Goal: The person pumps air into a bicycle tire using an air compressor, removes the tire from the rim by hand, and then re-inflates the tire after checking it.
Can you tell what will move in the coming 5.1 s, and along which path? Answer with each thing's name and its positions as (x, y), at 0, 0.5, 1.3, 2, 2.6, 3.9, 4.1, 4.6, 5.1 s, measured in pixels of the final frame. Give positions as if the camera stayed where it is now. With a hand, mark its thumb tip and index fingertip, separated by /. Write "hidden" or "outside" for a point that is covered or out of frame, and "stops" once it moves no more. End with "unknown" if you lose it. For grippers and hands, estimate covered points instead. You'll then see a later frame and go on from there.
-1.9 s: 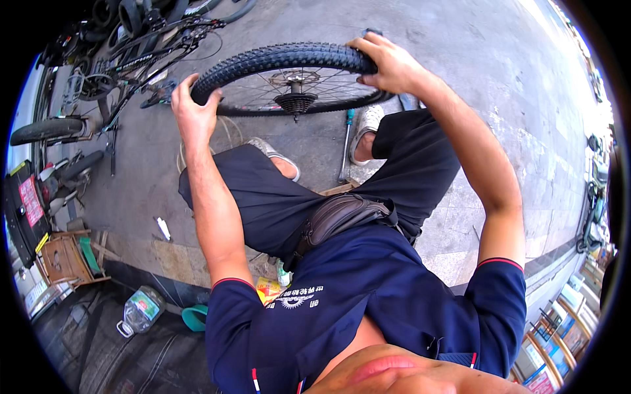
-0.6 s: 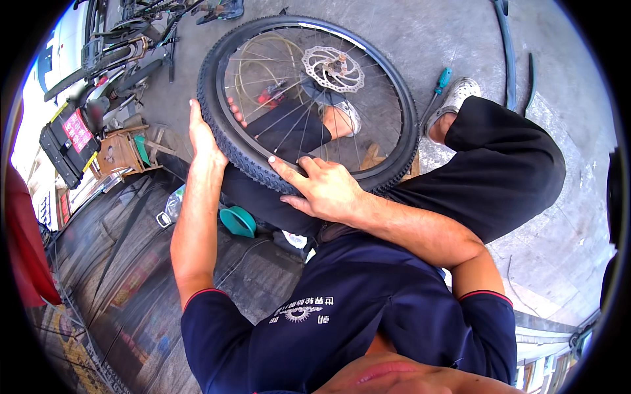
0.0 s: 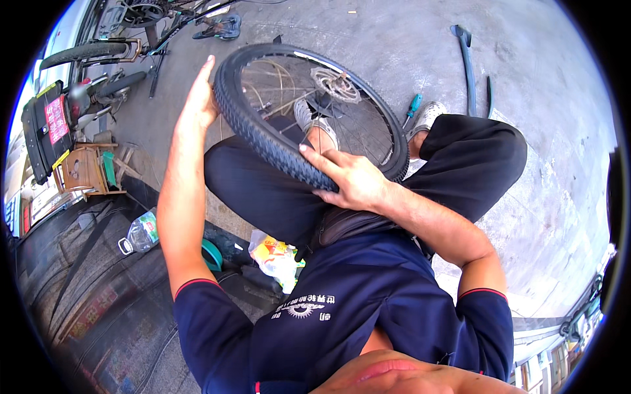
bicycle wheel with knobby black tire: (312, 114) (324, 93) (342, 48) (334, 50) (363, 82) (387, 32) (386, 30) (393, 39) (413, 38)
tire inflator with gauge and blue hose: hidden hidden hidden hidden hidden (265, 118) (265, 118) (232, 136) (151, 148)
left hand: (214, 60)/(240, 73) (270, 53)/(263, 40) (317, 21)/(302, 15) (302, 1)/(289, 5) (347, 52)/(363, 48) (250, 113)/(248, 106) (251, 132)/(258, 135) (193, 135)/(202, 129) (157, 188)/(151, 88)
right hand: (325, 194)/(306, 147) (376, 198)/(350, 170) (453, 7)/outside (490, 13)/(486, 3) (419, 66)/(407, 32) (428, 43)/(426, 27) (443, 35)/(431, 29) (455, 26)/(437, 21) (463, 80)/(456, 58)

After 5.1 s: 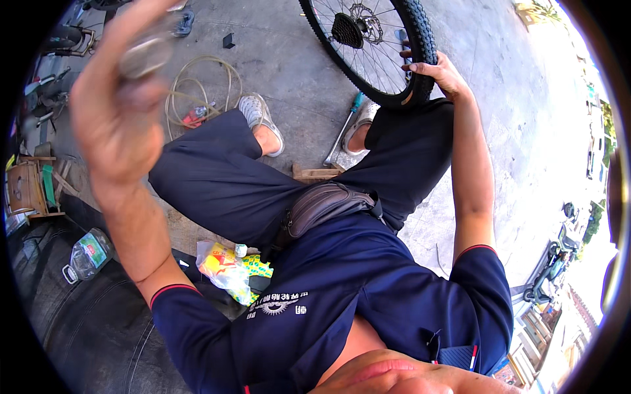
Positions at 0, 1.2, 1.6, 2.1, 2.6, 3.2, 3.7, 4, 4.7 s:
bicycle wheel with knobby black tire: (369, 34) (373, 41) (363, 36) (360, 25) (348, 26) stops
tire inflator with gauge and blue hose: (146, 57) hidden (433, 54) (426, 154) (431, 83) (427, 85) (453, 28) (473, 24) (405, 16)
left hand: (158, 83)/outside (397, 62)/(394, 57) (420, 34)/(418, 12) outside outside (361, 70)/(363, 78) (379, 65)/(381, 68) (372, 52)/(372, 51) (371, 36)/(379, 45)
right hand: (415, 68)/(408, 52) (414, 58)/(423, 37) (402, 43)/(412, 24) (407, 91)/(419, 68) (319, 105)/(349, 78) (448, 142)/(458, 132) (435, 79)/(436, 62) (444, 64)/(444, 49) (402, 50)/(411, 40)

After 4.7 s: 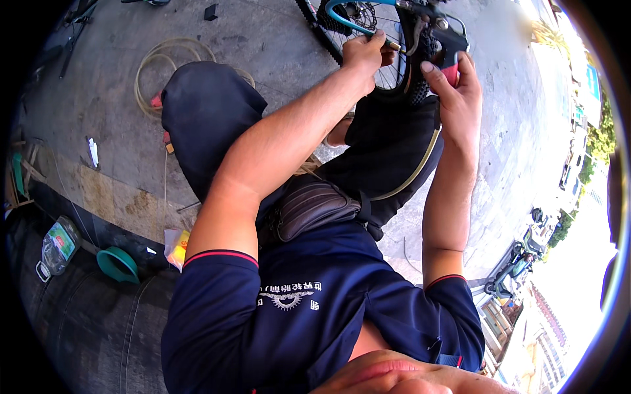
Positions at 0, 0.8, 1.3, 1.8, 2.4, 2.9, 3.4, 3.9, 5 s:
tire inflator with gauge and blue hose: (426, 20) (415, 13) (410, 12) (413, 5) (411, 3) (409, 2) (408, 2) (409, 2) (64, 99)
left hand: (380, 32)/(386, 42) (388, 40)/(397, 50) (392, 39)/(399, 50) (390, 41)/(397, 50) (390, 40)/(396, 50) (386, 43)/(395, 51) (387, 45)/(397, 51) (386, 43)/(396, 50) (138, 33)/(149, 19)
right hand: (422, 63)/(433, 52) (415, 47)/(425, 30) (415, 51)/(430, 32) (389, 38)/(461, 13) (408, 38)/(462, 13) (397, 41)/(461, 12) stops

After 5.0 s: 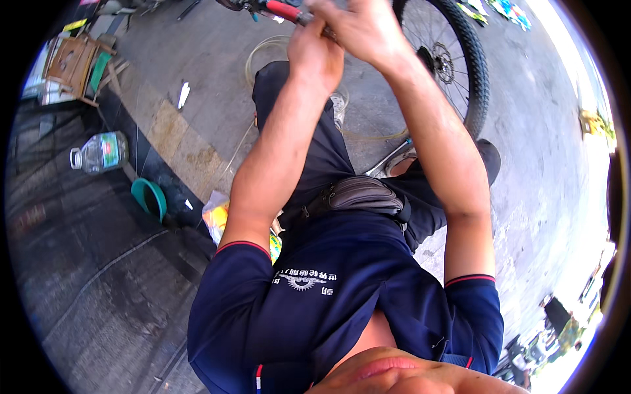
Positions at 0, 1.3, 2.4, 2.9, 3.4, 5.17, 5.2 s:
bicycle wheel with knobby black tire: (442, 64) (413, 80) (410, 64) (404, 60) (402, 52) (429, 66) (427, 64)
tire inflator with gauge and blue hose: (258, 7) (224, 141) hidden hidden hidden hidden hidden
left hand: (312, 10)/(320, 6) (228, 133)/(222, 134) (409, 6)/outside (416, 6)/(396, 2) (411, 2)/(400, 4) (413, 45)/(399, 12) (423, 39)/(411, 7)
right hand: outside (458, 54)/(443, 60) (536, 205)/(526, 139) (468, 82)/(453, 65) (412, 44)/(399, 36) (532, 154)/(520, 143) (532, 152)/(515, 135)

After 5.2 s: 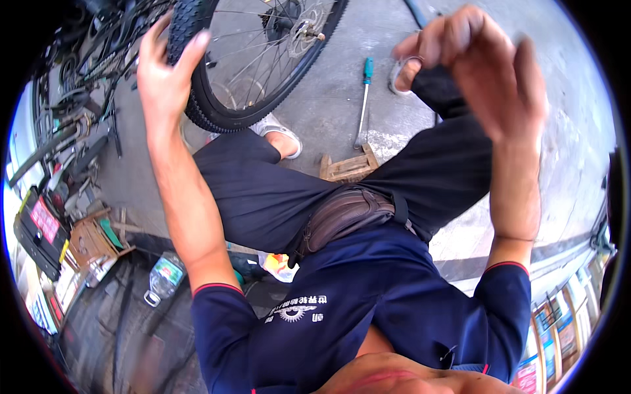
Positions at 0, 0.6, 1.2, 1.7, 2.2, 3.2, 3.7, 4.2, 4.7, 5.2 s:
bicycle wheel with knobby black tire: (258, 47) (224, 56) (215, 65) (211, 70) (221, 58) (235, 51) (261, 34) (280, 19) (276, 19) (279, 14)
small wooden stool: (349, 165) (349, 165) (349, 165) (349, 165) (349, 165) (345, 169) (344, 165) (340, 166) stops
old rubber inner tube: (418, 15) (418, 15) (418, 15) (418, 15) (418, 15) (418, 15) (418, 15) (418, 15) (418, 15) (450, 119)
left hand: (211, 46)/(175, 26) (188, 55)/(154, 55) (189, 43)/(158, 43) (202, 18)/(167, 21) (207, 20)/(181, 20) (205, 17)/(176, 16) (220, 13)/(183, 8) (191, 23)/(206, 25) (158, 41)/(196, 41) (166, 33)/(200, 37)
right hand: (507, 41)/(456, 24) outside/(410, 110) outside/(403, 71) (269, 102)/(272, 109) (257, 122)/(267, 113) (343, 177)/(348, 168) (323, 167)/(325, 164) (446, 157)/(458, 147) (416, 120)/(420, 117) (442, 156)/(444, 157)

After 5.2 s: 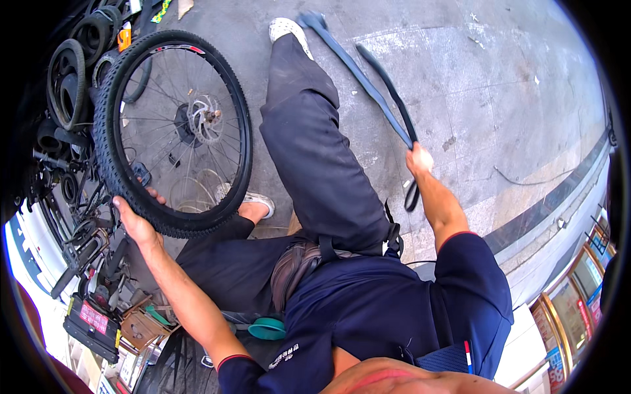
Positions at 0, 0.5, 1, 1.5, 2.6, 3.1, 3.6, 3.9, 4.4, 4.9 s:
bicycle wheel with knobby black tire: (175, 133) (189, 165) (224, 91) (218, 77) (191, 172) (210, 156) (211, 156) (209, 158) (206, 156) hidden
small valve cap: hidden hidden hidden (167, 172) (282, 147) (293, 144) (292, 138) (291, 138) (291, 146) (292, 140)
left hand: (112, 197)/(137, 179) (201, 159)/(197, 139) (184, 235)/(185, 232) (172, 171)/(169, 174) (284, 147)/(286, 148) (294, 144)/(295, 145) (294, 141)/(291, 137) (291, 142)/(290, 135) (291, 145)/(285, 138) (291, 143)/(294, 137)
right hand: (410, 152)/(414, 151) (328, 51)/(329, 17) (197, 45)/outside (193, 54)/outside (189, 151)/(149, 107) (202, 134)/(171, 77) (196, 126)/(170, 67) (191, 126)/(164, 70) (195, 127)/(164, 71) unknown

